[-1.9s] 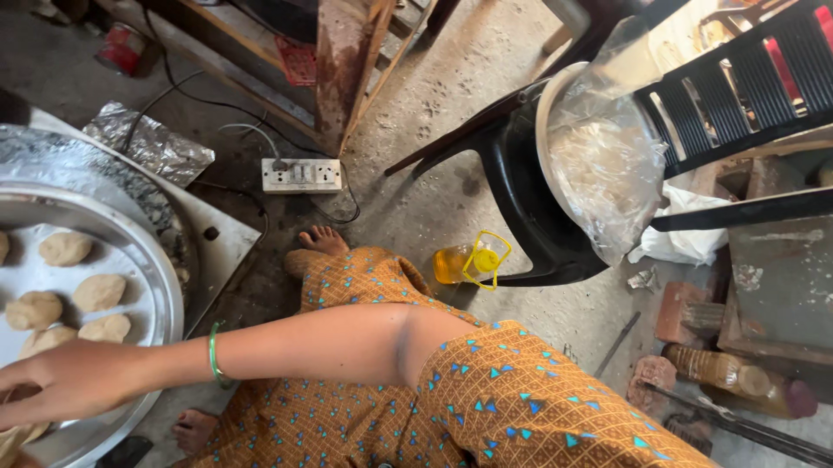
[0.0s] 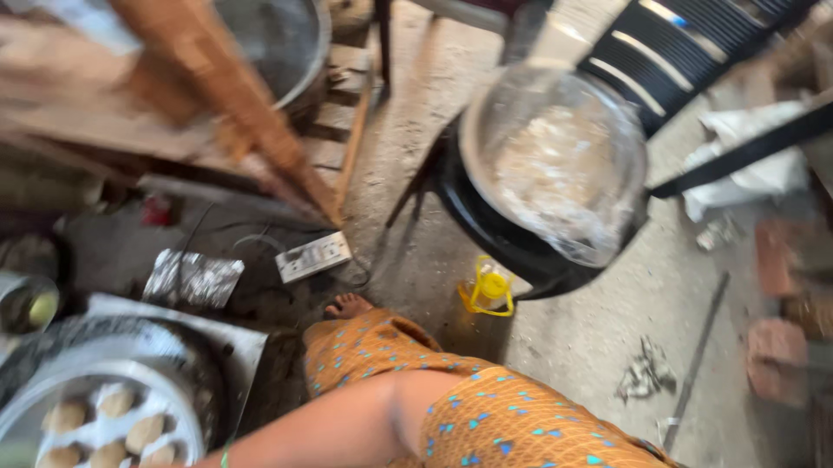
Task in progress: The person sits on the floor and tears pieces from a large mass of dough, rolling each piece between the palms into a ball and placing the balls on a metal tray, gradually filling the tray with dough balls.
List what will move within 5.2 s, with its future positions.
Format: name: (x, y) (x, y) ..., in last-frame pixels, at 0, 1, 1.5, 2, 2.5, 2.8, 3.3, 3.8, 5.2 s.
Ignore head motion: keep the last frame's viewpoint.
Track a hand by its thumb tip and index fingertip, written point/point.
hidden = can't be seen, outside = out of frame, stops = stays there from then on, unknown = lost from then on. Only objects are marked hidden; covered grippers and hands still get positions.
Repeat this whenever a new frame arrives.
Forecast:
small dough ball: hidden (154, 440) (135, 411) (153, 409) (151, 441) (164, 440) (170, 332) (167, 371) outside
left hand: (200, 443)/(189, 430) (181, 452)/(180, 454) outside outside outside outside outside outside outside

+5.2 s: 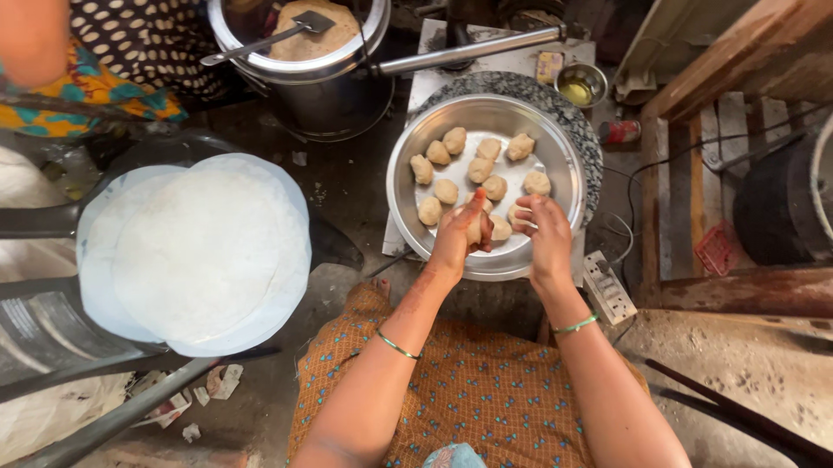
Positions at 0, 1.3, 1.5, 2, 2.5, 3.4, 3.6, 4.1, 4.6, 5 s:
small dough ball: (474, 227) (493, 240) (488, 239) (476, 237) (461, 221) (470, 220) (467, 220) (378, 188) (400, 196) (405, 191)
left hand: (475, 195)/(481, 227) (448, 201)/(504, 201) (415, 205)/(465, 208) (463, 200)/(484, 211) (461, 197)/(467, 196) (490, 217)/(482, 216) (489, 224)/(475, 218) (411, 174)/(397, 168) (416, 173)/(414, 187) (381, 169)/(392, 162)
right hand: (538, 201)/(525, 200) (480, 227)/(491, 204) (477, 228)/(471, 233) (502, 210)/(499, 207) (477, 227)/(485, 208) (495, 227)/(495, 217) (497, 230)/(495, 221) (590, 208)/(586, 196) (546, 205)/(542, 200) (496, 204)/(492, 180)

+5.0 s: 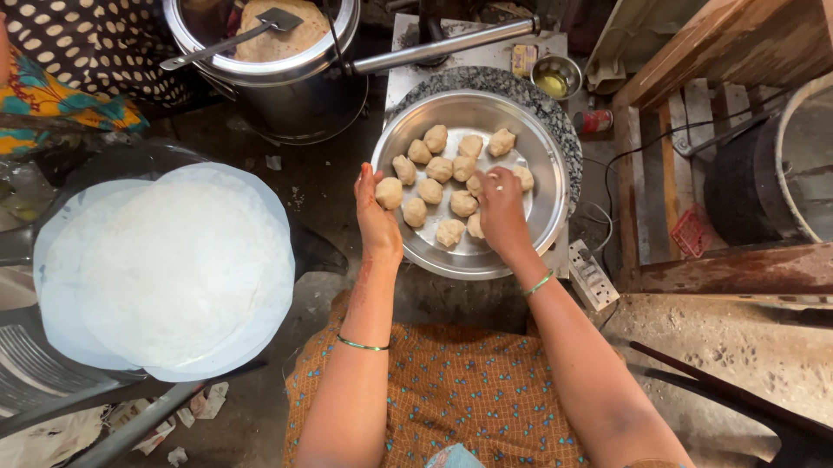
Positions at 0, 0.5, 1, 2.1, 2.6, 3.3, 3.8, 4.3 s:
small dough ball: (476, 185) (465, 197) (463, 200) hidden hidden hidden hidden hidden
left hand: (362, 171)/(372, 163) (453, 192)/(453, 185) (484, 196)/(475, 188) (439, 164)/(423, 144) (506, 208)/(502, 203) (760, 452)/(753, 455) outside outside
right hand: (480, 201)/(475, 177) (482, 191)/(481, 183) (514, 196)/(508, 186) (649, 218)/(651, 222) outside outside outside outside

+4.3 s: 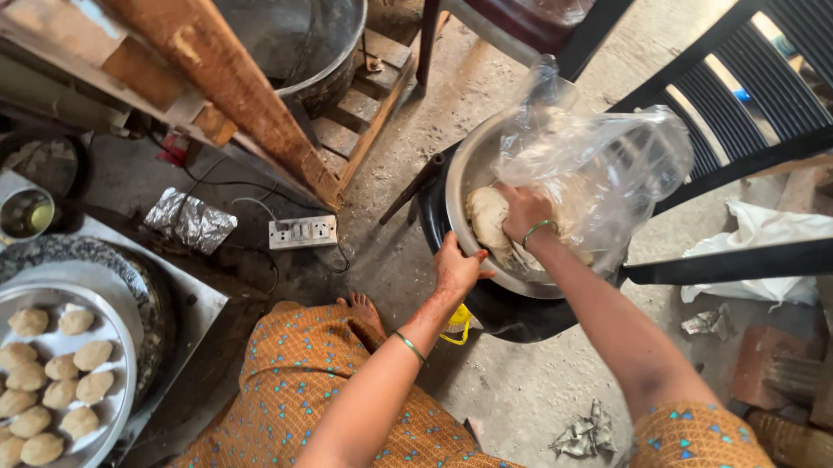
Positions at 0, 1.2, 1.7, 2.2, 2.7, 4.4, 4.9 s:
clear plastic sheet: (596, 156) (596, 156) (596, 156) (596, 156) (596, 156) (559, 191) (519, 208)
large lump of dough: (489, 216) (537, 224) (496, 215) (502, 202) (522, 227) outside outside
left hand: (488, 248)/(474, 232) (534, 238)/(494, 176) (509, 193)/(513, 184) (516, 198)/(517, 186) (551, 256)/(556, 238) outside (59, 458)/(26, 463)
right hand: (507, 210)/(492, 179) (547, 218)/(531, 194) (530, 256)/(545, 192) (489, 231)/(498, 197) (471, 202)/(487, 169) (486, 240)/(489, 239) (509, 218)/(522, 211)

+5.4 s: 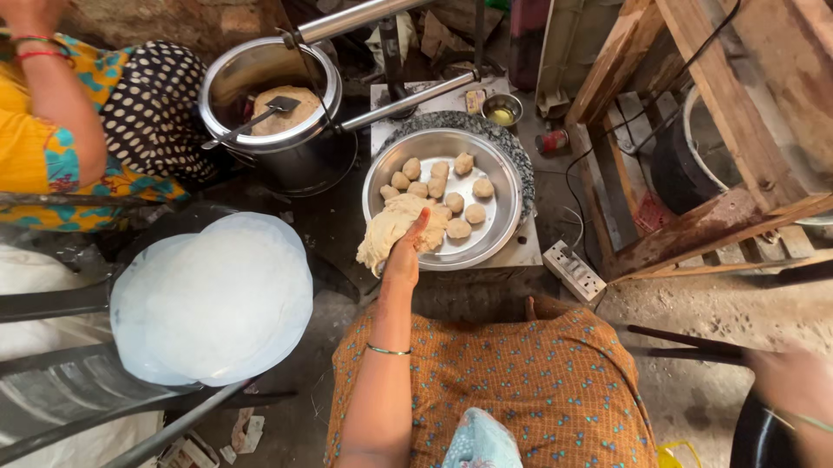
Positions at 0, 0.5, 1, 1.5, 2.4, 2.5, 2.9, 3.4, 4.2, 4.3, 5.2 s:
large lump of dough: (397, 227) (427, 238) (422, 233) (403, 243) (405, 228) (414, 231) (408, 229) (408, 227) (405, 228) (406, 229) (415, 224)
small dough ball: hidden hidden hidden hidden (493, 211) (495, 211) (509, 215) (495, 211) (480, 202) (483, 200) (418, 169)
left hand: (426, 206)/(426, 196) (452, 223)/(453, 207) (433, 213)/(436, 206) (383, 222)/(399, 214) (440, 231)/(432, 217) (448, 234)/(443, 218) (438, 227)/(434, 220) (440, 229)/(434, 219) (439, 228)/(432, 218) (438, 227)/(432, 218) (451, 222)/(450, 223)
right hand: (743, 349)/(769, 347) (465, 210)/(439, 213) (477, 193)/(465, 213) (482, 209)/(470, 225) (493, 200)/(490, 193) (492, 199)/(494, 185) (533, 174)/(523, 206) (501, 184)/(488, 189) (498, 188)/(489, 187) (495, 187)/(484, 183) (550, 197)/(559, 208)

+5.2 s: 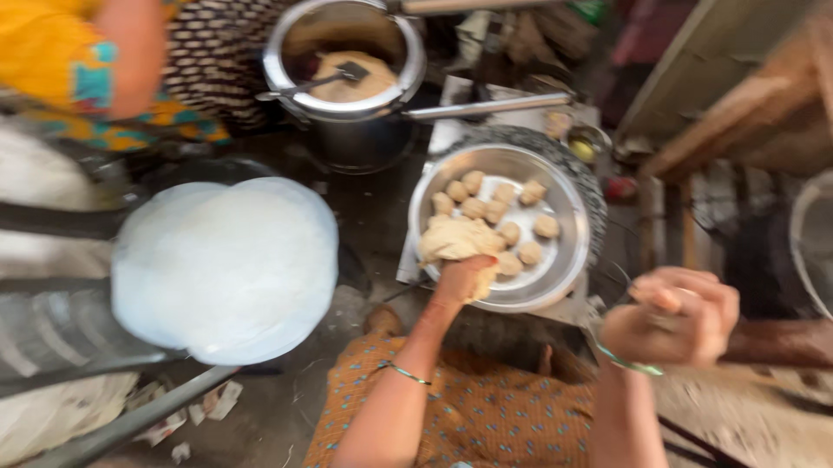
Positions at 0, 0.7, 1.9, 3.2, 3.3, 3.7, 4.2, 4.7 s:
large lump of dough: (459, 243) (494, 270) (489, 266) (491, 267) (487, 273) (427, 237) (454, 247) (457, 248)
small piece of dough: hidden hidden hidden (526, 246) (519, 261) (572, 228) (550, 251) (564, 271)
left hand: (501, 253)/(498, 252) (500, 314)/(508, 292) (514, 283)/(512, 263) (496, 260)/(497, 248) (493, 259)/(497, 250) (421, 232)/(420, 208) (451, 242)/(459, 222) (455, 243)/(463, 226)
right hand: (665, 288)/(661, 297) (481, 287)/(490, 238) (486, 277)/(519, 279) (522, 235)/(513, 237) (533, 235)/(518, 244) (606, 234)/(586, 222) (560, 238)/(552, 226) (599, 227)/(578, 260)

